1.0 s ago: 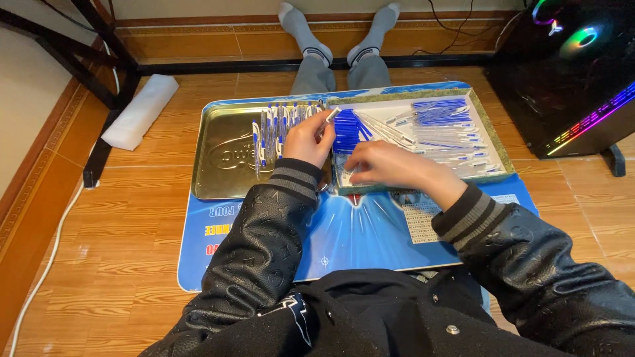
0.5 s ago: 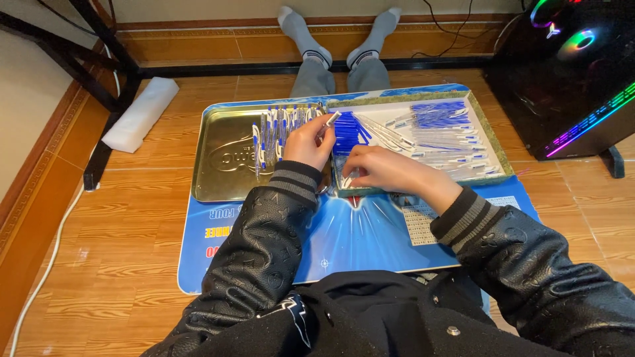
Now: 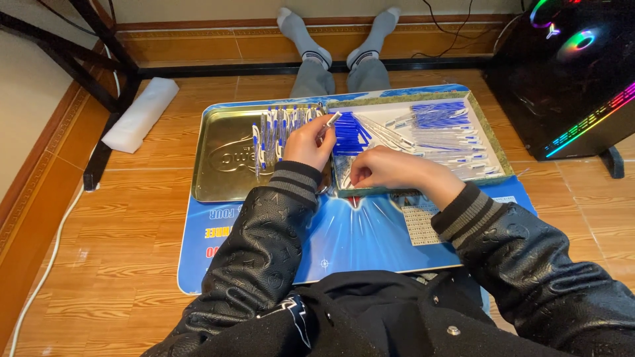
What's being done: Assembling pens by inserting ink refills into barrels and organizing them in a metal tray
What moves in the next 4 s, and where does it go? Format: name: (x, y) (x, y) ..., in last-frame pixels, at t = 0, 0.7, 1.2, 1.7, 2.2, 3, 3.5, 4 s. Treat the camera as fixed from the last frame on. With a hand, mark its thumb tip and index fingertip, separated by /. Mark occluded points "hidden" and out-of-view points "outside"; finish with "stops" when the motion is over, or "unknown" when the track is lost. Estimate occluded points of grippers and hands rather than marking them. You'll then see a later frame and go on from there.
right hand: (358, 192)/(360, 186) (347, 191)/(347, 187) (345, 183)/(350, 181) (346, 180)/(349, 175) (345, 179)/(346, 171) (351, 178)/(345, 169) (347, 175)/(346, 171) (342, 163)/(342, 157)

